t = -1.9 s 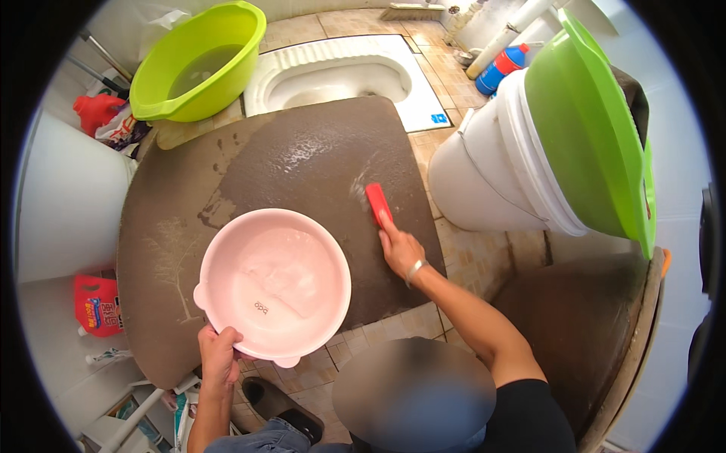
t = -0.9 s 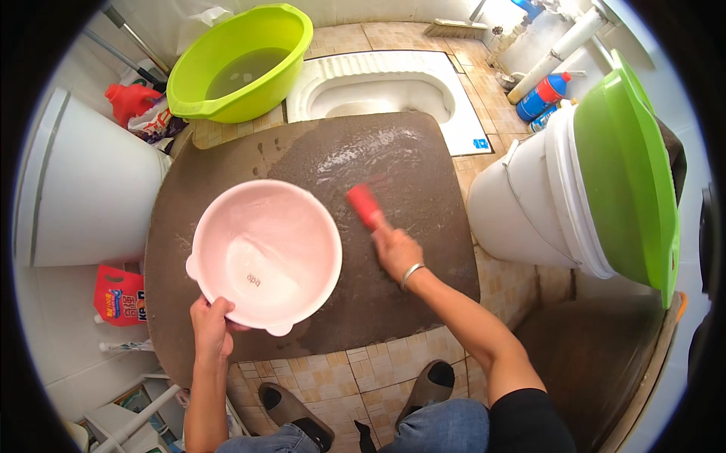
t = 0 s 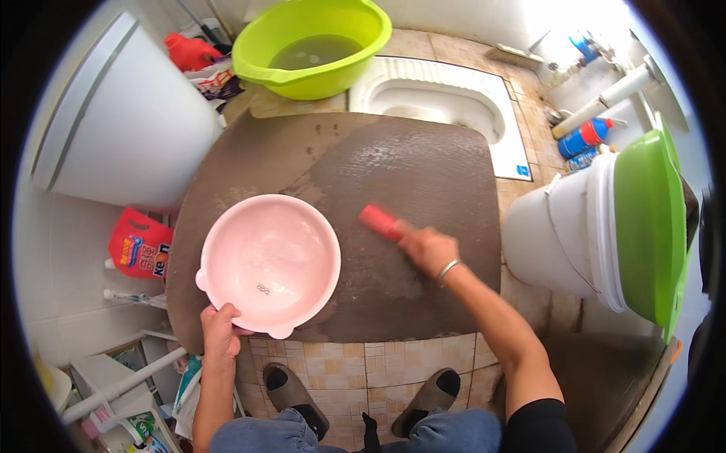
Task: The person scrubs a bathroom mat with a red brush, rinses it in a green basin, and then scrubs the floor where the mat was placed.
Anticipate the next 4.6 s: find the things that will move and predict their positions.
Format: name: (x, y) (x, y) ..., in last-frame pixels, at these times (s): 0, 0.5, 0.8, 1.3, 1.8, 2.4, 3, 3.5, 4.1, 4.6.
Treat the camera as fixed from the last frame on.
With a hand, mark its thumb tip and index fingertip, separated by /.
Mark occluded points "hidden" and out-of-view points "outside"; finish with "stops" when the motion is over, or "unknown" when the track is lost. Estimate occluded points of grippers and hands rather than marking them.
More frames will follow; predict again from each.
pink plastic basin: (270, 263) (266, 239) (269, 239) (264, 253) (268, 255) (239, 250) (211, 234) (208, 248) (209, 254) (206, 257)
red scrub brush: (387, 225) (356, 246) (355, 161) (315, 155) (398, 126) (334, 201) (319, 252) (343, 286) (318, 289) (330, 320)
left hand: (234, 310)/(238, 298) (219, 262)/(228, 258) (222, 272)/(232, 266) (216, 290)/(225, 283) (223, 291)/(233, 284) (196, 279)/(197, 259) (177, 271)/(161, 241) (178, 285)/(160, 256) (183, 287)/(171, 253) (183, 288)/(171, 256)
right hand: (403, 246)/(398, 227) (367, 252)/(359, 235) (361, 188)/(357, 169) (333, 163)/(334, 153) (388, 138)/(393, 137) (348, 228)/(336, 209) (333, 269)/(319, 252) (366, 305)/(348, 291) (340, 306)/(325, 293) (354, 332)/(332, 320)

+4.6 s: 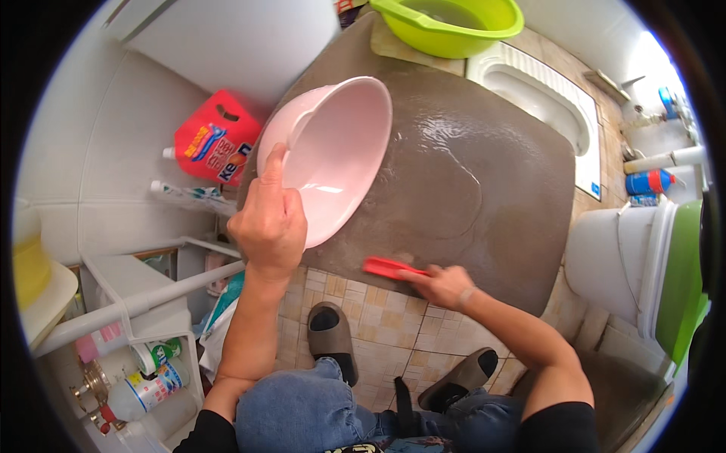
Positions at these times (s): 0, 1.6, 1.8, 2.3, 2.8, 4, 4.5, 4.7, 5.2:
pink plastic basin: (327, 159) (346, 163) (372, 172) (391, 187) (401, 178) outside outside outside (417, 379)
red scrub brush: (396, 271) (489, 174) (484, 206) (520, 209) (530, 221) stops
left hand: (275, 188)/(284, 143) (277, 186)/(283, 143) (301, 191)/(300, 162) (326, 210)/(326, 194) (341, 224)/(329, 205) unknown
right hand: (416, 289)/(398, 270) (491, 197)/(493, 184) (489, 231)/(492, 209) (511, 227)/(525, 219) (511, 193)/(532, 185) outside outside outside (540, 349)/(539, 338)

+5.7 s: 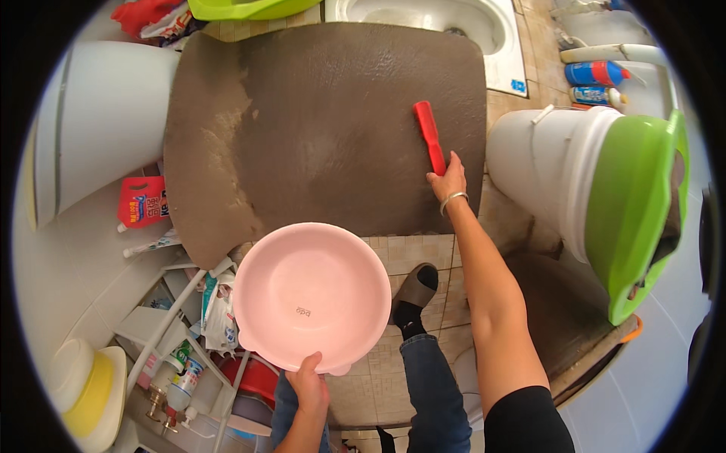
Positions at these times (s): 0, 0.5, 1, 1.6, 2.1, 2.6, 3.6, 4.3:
pink plastic basin: (312, 297) (306, 288) (304, 283) (288, 288) (294, 287) (302, 283) (457, 378) (559, 352)
red scrub brush: (430, 138) (469, 168) (475, 153) (379, 127) (422, 107) (484, 140) (546, 452) (538, 446)
brown bathroom mat: (323, 134) (323, 134) (323, 132) (290, 139) (300, 136) (359, 140) (370, 156) (370, 156)
left hand: (319, 354)/(299, 336) (314, 345)/(295, 327) (311, 341)/(296, 324) (301, 346)/(286, 330) (305, 344)/(289, 329) (310, 341)/(296, 326) (390, 435)/(390, 404) (529, 363)/(556, 337)
right hand: (432, 174)/(455, 151) (464, 190)/(481, 189) (471, 183)/(473, 183) (375, 154)/(392, 152) (402, 149)/(425, 137) (472, 167)/(491, 171) (506, 428)/(504, 434) (507, 430)/(503, 434)

